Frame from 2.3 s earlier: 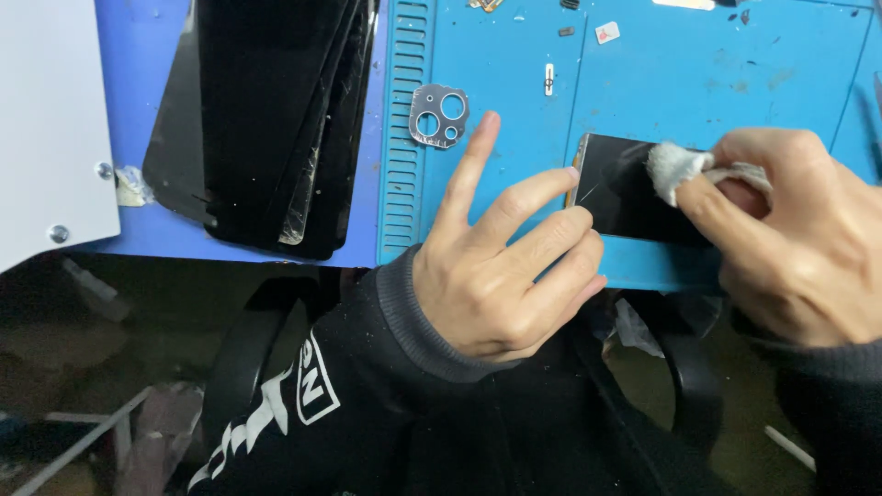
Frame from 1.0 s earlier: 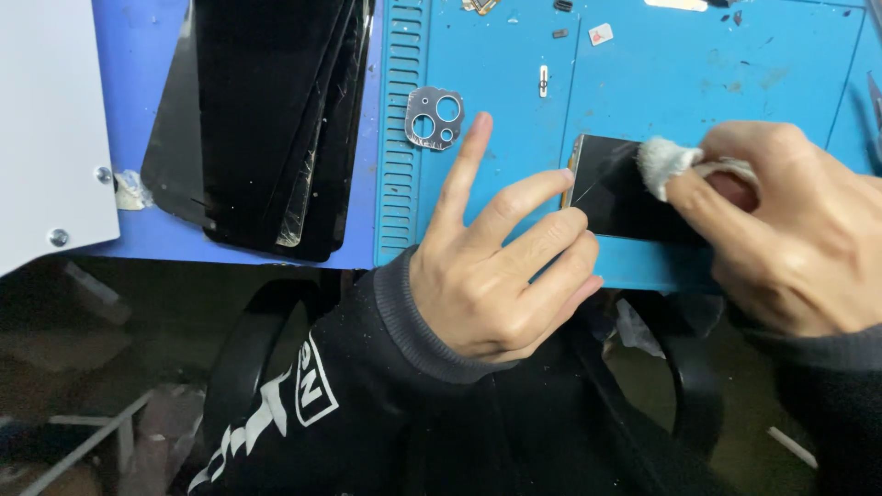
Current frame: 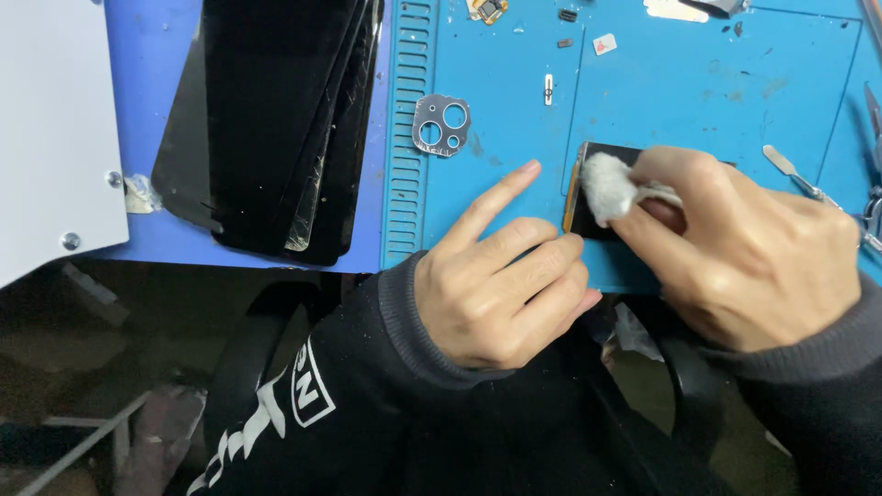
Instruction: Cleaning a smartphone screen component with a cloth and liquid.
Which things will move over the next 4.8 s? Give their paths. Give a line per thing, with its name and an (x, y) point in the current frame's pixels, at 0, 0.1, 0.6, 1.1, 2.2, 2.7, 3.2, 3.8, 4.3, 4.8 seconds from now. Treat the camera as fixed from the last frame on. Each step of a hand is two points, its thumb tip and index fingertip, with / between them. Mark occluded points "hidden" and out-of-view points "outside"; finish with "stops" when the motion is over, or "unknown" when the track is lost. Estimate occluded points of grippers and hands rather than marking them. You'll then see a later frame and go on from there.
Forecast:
black phone display panel with orange flex cable: (641, 190) (634, 197) (649, 190) (652, 186) (688, 174) (688, 180) (643, 192) (640, 178) (628, 187) (617, 197)
white cleaning cloth: (609, 187) (635, 180) (602, 205) (594, 200) (597, 183) (596, 187) (584, 153) (575, 196) (576, 154) (575, 153)
left hand: (574, 297)/(570, 274) (577, 294)/(569, 276) (573, 295)/(555, 284) (571, 296)/(549, 282) (589, 288)/(556, 280) (591, 292)/(555, 283) (583, 286)/(546, 279) (565, 283)/(538, 281) (560, 284)/(536, 274) (561, 290)/(534, 282)
right hand: (655, 211)/(617, 182) (671, 205)/(629, 177) (640, 218)/(600, 186) (633, 231)/(598, 198) (631, 230)/(613, 176) (631, 238)/(609, 187) (621, 208)/(598, 172) (618, 225)/(584, 193) (605, 200)/(581, 176) (609, 203)/(574, 164)

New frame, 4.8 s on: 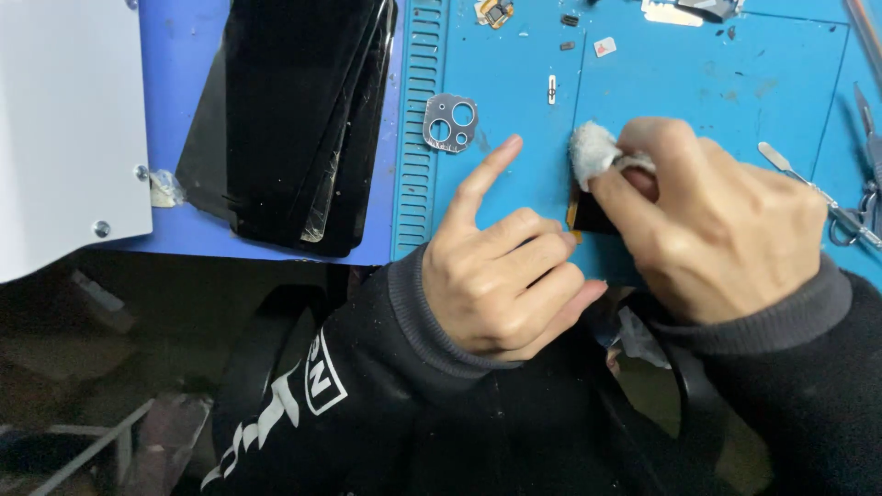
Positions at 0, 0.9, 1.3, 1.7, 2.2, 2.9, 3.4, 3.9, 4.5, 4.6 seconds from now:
black phone display panel with orange flex cable: (637, 196) (645, 199) (656, 193) (653, 192) (646, 197) (652, 191) (655, 186) (664, 188) stops
white cleaning cloth: (594, 153) (630, 133) (599, 235) (590, 223) (607, 132) (599, 165) (590, 205) (604, 201) (613, 213) (614, 204)
left hand: (580, 288)/(553, 280) (582, 290)/(556, 280) (588, 281)/(568, 278) (589, 289)/(556, 289) (594, 301)/(551, 284) (598, 301)/(549, 285) (593, 298)/(552, 284) (602, 298)/(551, 285) (617, 314)/(552, 290) (618, 312)/(552, 289)
right hand: (627, 202)/(593, 164) (680, 174)/(641, 137) (644, 266)/(611, 238) (636, 238)/(598, 211) (640, 166)/(615, 139) (626, 205)/(599, 175) (625, 228)/(592, 194) (633, 238)/(604, 197) (651, 249)/(623, 207) (653, 234)/(627, 206)

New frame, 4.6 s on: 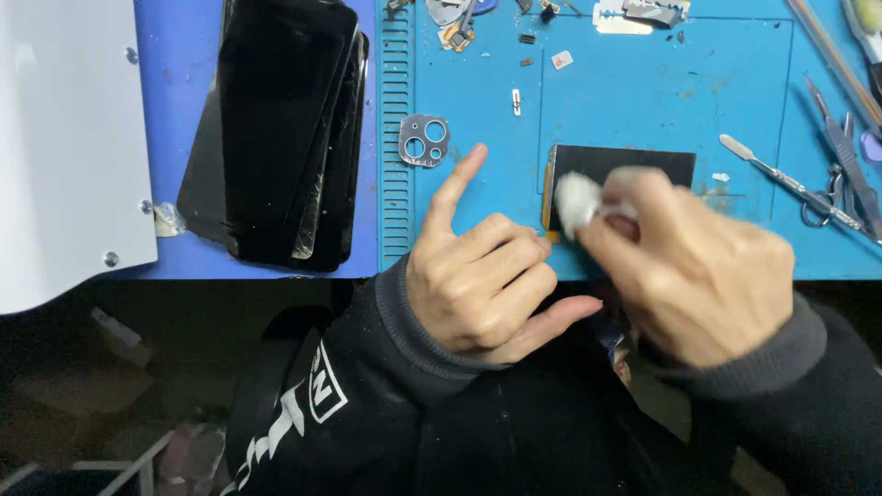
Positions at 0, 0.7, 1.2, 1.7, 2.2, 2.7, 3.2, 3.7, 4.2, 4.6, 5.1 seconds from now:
white cleaning cloth: (577, 201) (578, 187) (600, 156) (619, 168) (576, 196) (561, 207) (579, 220) (605, 186) (632, 163) (621, 230) (636, 232)
left hand: (589, 302)/(527, 285) (587, 305)/(529, 281) (584, 300)/(524, 286) (581, 296)/(529, 281) (577, 300)/(527, 282) (553, 305)/(523, 286) (579, 305)/(525, 281) stops
right hand: (616, 226)/(589, 202) (614, 228)/(584, 194) (623, 210)/(599, 184) (644, 213)/(613, 187) (611, 230)/(581, 202) (601, 227)/(575, 205) (621, 245)/(593, 217) (640, 227)/(612, 205) (654, 216)/(630, 204) (658, 237)/(636, 223) (680, 249)/(655, 233)

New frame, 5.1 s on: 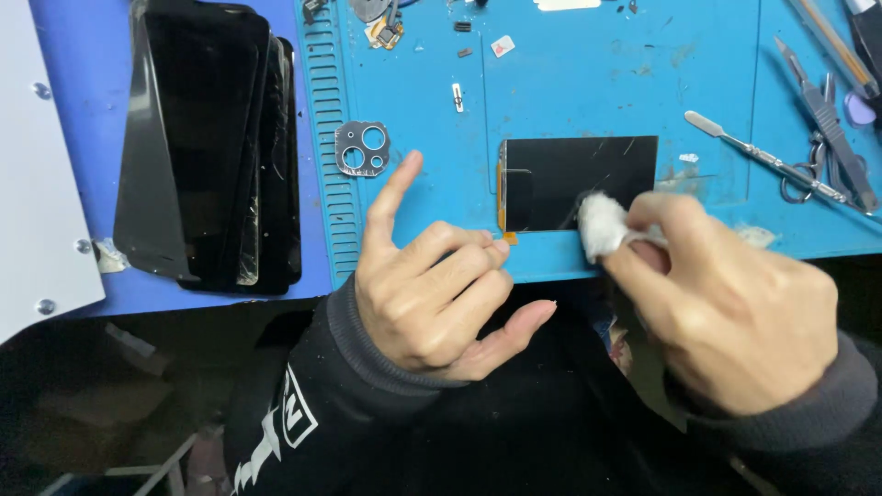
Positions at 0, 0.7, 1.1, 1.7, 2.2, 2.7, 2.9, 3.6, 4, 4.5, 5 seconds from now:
white cleaning cloth: (602, 225) (659, 152) (665, 165) (621, 166) (625, 161) (631, 159) (646, 149) (651, 166) (651, 221) (644, 227) (574, 231)
right hand: (649, 239)/(622, 224) (695, 175)/(660, 162) (707, 192)/(663, 173) (660, 197)/(629, 185) (666, 192)/(635, 184) (670, 203)/(637, 190) (681, 178)/(649, 168) (688, 206)/(652, 182) (688, 264)/(652, 225) (665, 265)/(640, 246) (615, 258)/(593, 237)

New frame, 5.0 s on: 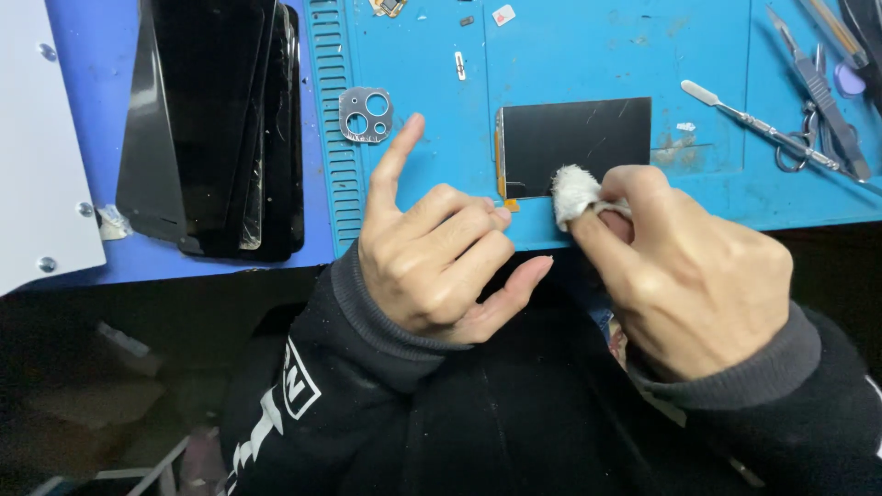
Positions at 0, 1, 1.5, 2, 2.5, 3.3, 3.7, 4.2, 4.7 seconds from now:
black phone display panel with orange flex cable: (575, 147) (577, 140) (576, 144) (572, 139) (561, 128) (582, 157) (599, 161) (593, 173) (587, 181)
white cleaning cloth: (576, 194) (565, 163) (633, 126) (595, 116) (557, 99) (610, 106) (739, 67) (705, 122) (717, 128)
left hand: (537, 259)/(498, 240) (536, 260)/(493, 246) (543, 258)/(494, 249) (539, 259)/(492, 246) (533, 253)/(489, 248) (524, 255)/(483, 252) (535, 253)/(497, 245) (520, 223)/(522, 157) (540, 230)/(568, 84)
right hand: (617, 219)/(596, 199) (611, 189)/(583, 169) (655, 165)/(622, 148) (639, 148)/(607, 129) (609, 142)/(571, 107) (639, 161)/(599, 109) (746, 139)/(717, 63) (688, 171)/(695, 137) (688, 188)/(710, 152)

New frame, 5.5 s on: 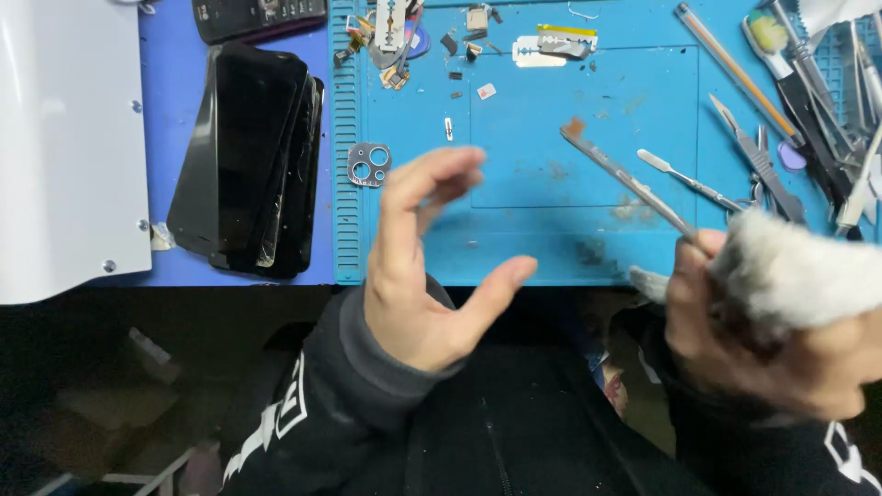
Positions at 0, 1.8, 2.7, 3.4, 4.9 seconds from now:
black phone display panel with orange flex cable: (641, 193) (376, 244) (340, 256) (349, 257) (453, 221)
white cleaning cloth: (786, 273) (723, 185) (619, 110) (542, 210) (774, 336)
left hand: (532, 272)/(472, 165) (283, 254)/(413, 192) (243, 269)/(396, 198) (252, 261)/(409, 207) (401, 203)/(464, 143)
right hand: (676, 255)/(732, 226) (712, 236)/(686, 191) (628, 131)/(621, 104) (596, 238)/(541, 205) (761, 407)/(732, 375)

